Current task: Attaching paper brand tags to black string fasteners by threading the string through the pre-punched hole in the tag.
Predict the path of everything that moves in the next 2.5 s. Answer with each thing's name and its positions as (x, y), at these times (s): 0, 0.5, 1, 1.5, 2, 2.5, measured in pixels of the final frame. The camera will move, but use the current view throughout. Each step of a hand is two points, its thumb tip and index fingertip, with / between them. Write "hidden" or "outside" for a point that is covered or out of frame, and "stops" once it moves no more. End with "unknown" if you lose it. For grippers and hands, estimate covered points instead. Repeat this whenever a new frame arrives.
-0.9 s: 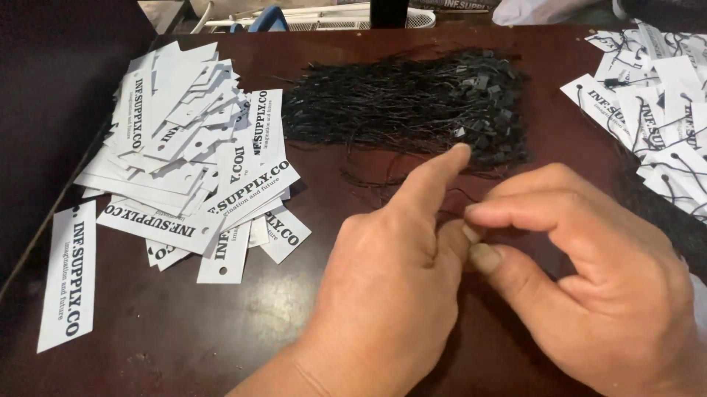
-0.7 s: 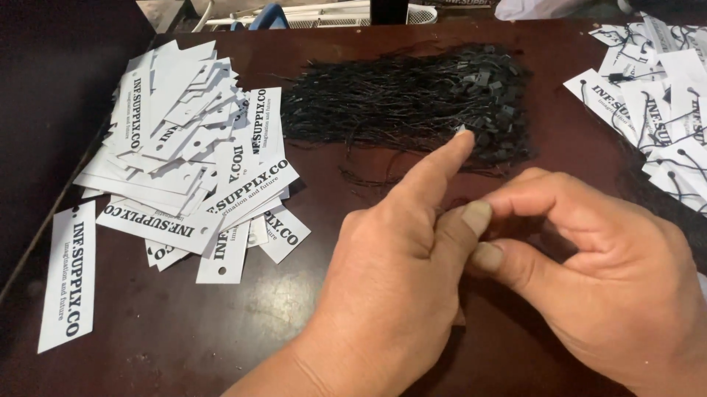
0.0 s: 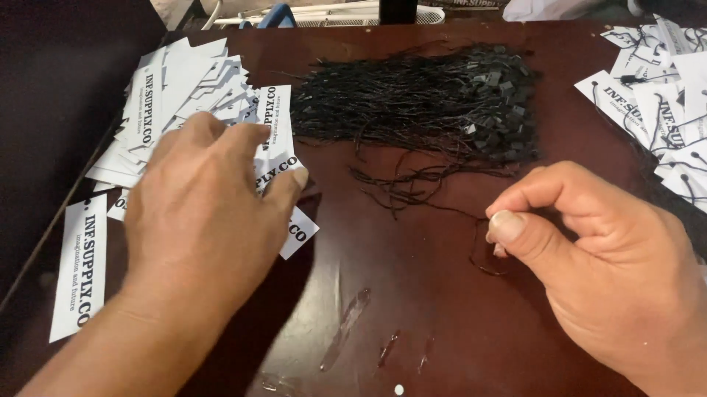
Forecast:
white paper brand tag: (268, 176) (265, 122) (167, 98) (339, 195) (445, 215) (464, 215)
black string fastener: (477, 229) (477, 230) (477, 230) (478, 229) (512, 246) (508, 211)
left hand: (297, 172)/(261, 142) (274, 137)/(248, 129) (105, 41)/(107, 69) (302, 145)/(288, 133) (427, 215)/(396, 203) (446, 246)/(497, 198)
right hand: (496, 216)/(501, 219) (495, 217)/(497, 221) (493, 218)/(496, 223) (498, 217)/(498, 225) (534, 178)/(539, 181) (533, 189)/(530, 190)

